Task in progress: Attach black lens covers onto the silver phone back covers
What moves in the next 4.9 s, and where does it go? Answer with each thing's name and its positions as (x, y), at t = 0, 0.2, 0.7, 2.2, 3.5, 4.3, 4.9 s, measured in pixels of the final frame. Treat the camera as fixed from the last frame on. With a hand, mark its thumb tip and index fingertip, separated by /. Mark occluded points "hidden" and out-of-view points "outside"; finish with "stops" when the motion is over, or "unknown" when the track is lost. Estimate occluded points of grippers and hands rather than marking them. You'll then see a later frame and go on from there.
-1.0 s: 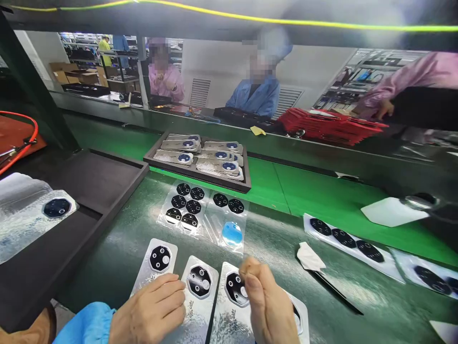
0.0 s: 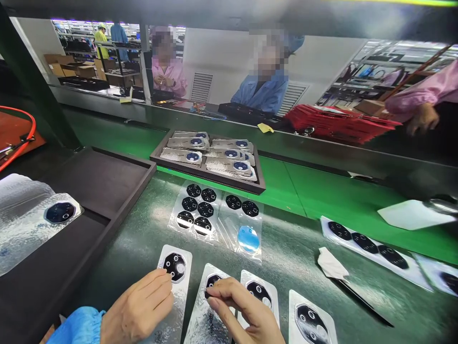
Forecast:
small black adhesive piece: (207, 294) (196, 277) (178, 271) hidden (192, 291) hidden hidden
left hand: (169, 300)/(176, 297) (169, 299)/(175, 298) (168, 297)/(175, 296) (170, 297)/(174, 299) (189, 290)/(198, 298) unknown
right hand: (211, 295)/(208, 298) (199, 280)/(196, 285) (189, 268)/(181, 275) (181, 267)/(175, 276) (201, 294)/(186, 301) unknown

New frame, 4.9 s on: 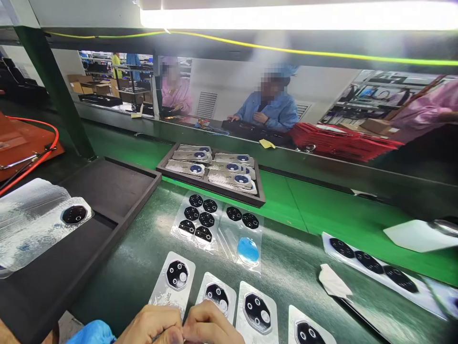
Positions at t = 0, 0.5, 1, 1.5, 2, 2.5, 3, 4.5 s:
small black adhesive piece: hidden (207, 297) (203, 292) (202, 288) (182, 273) hidden hidden hidden

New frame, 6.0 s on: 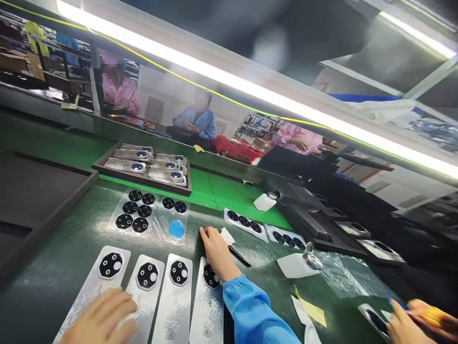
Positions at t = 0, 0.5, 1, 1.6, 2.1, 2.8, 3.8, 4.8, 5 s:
silver phone back cover: (208, 304) (208, 304) (217, 311) (174, 301) (173, 298) (173, 299) (186, 291) stops
black lens cover: (180, 206) (180, 206) (180, 206) (180, 206) (181, 206) (182, 208) (213, 246) stops
right hand: (209, 239)/(198, 233) (222, 263)/(217, 265) (221, 260)/(224, 275) (181, 205)/(183, 201) (179, 206)/(181, 201) (181, 212)/(181, 204) (213, 254)/(210, 243) stops

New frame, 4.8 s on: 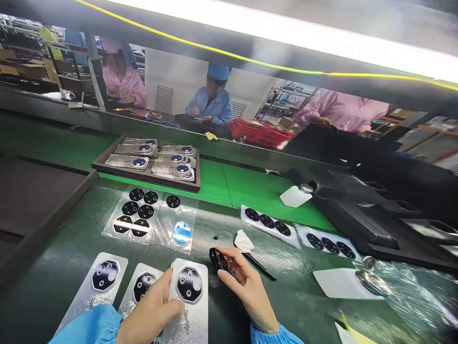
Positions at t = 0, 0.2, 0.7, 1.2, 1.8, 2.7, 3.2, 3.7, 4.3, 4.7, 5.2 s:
black lens cover: (218, 260) (219, 261) (218, 262) (218, 262) (219, 262) (215, 273) (193, 288) stops
left hand: (187, 307)/(197, 270) (188, 307)/(197, 267) (190, 306)/(197, 265) (189, 309)/(200, 277) (187, 311)/(199, 272) (186, 311)/(199, 272) (185, 308)/(191, 269) (183, 307)/(188, 266) (188, 309)/(185, 264) (186, 307)/(183, 266) (186, 306)/(182, 261)
right hand: (219, 268)/(217, 251) (219, 269)/(217, 251) (219, 269)/(216, 253) (219, 269)/(215, 253) (219, 270)/(216, 253) (216, 284)/(212, 262) (201, 300)/(194, 273) (201, 301)/(194, 276) (200, 300)/(195, 276) (201, 301)/(195, 277) (194, 301)/(194, 276)

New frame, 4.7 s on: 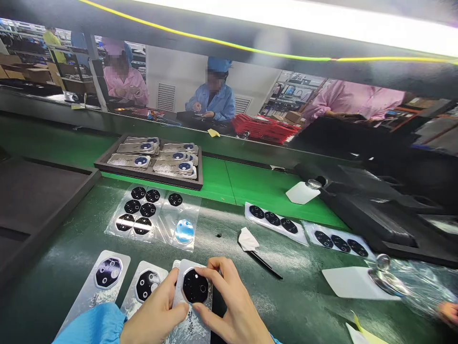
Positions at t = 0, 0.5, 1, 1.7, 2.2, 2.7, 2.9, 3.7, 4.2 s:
silver phone back cover: (194, 315) (192, 316) (188, 319) (186, 321) (186, 315) (185, 316) (185, 317) (190, 315) (190, 333)
black lens cover: (195, 286) (194, 285) (193, 288) (192, 290) (189, 286) (189, 284) (189, 284) (193, 288) (191, 311)
left hand: (189, 305)/(186, 264) (188, 304)/(185, 259) (178, 287)/(178, 265) (189, 282)/(190, 273) (185, 276)/(188, 286) (195, 298)/(191, 274) (194, 298)/(193, 272) unknown
right hand: (203, 299)/(197, 275) (197, 299)/(196, 274) (189, 305)/(195, 278) (185, 302)/(197, 282) (209, 269)/(202, 263) (204, 270)/(198, 273) (204, 269)/(197, 271) (203, 279)/(196, 268) (195, 279)/(199, 288)

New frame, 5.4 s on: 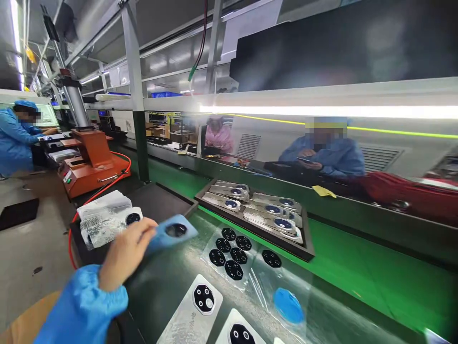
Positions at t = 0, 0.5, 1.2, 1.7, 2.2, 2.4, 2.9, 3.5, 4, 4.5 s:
silver phone back cover: (163, 236) (124, 221) (135, 218) (135, 218) (135, 218) (135, 218) (135, 218) hidden hidden hidden
silver phone back cover: (238, 335) (238, 335) (238, 335) (238, 335) (238, 335) (238, 335) outside outside outside outside
black lens cover: (176, 230) (135, 218) (139, 214) (139, 214) (139, 214) (139, 214) (139, 214) hidden hidden hidden
black lens cover: (271, 258) (271, 258) (271, 258) (272, 251) (268, 250) (267, 250) (271, 249) outside outside outside
left hand: (154, 232)/(157, 232) (122, 220)/(123, 217) (232, 343)/(243, 317) outside/(247, 321) outside/(240, 321) outside/(244, 323) outside/(251, 298) outside/(294, 328) outside/(291, 334) outside/(287, 329)

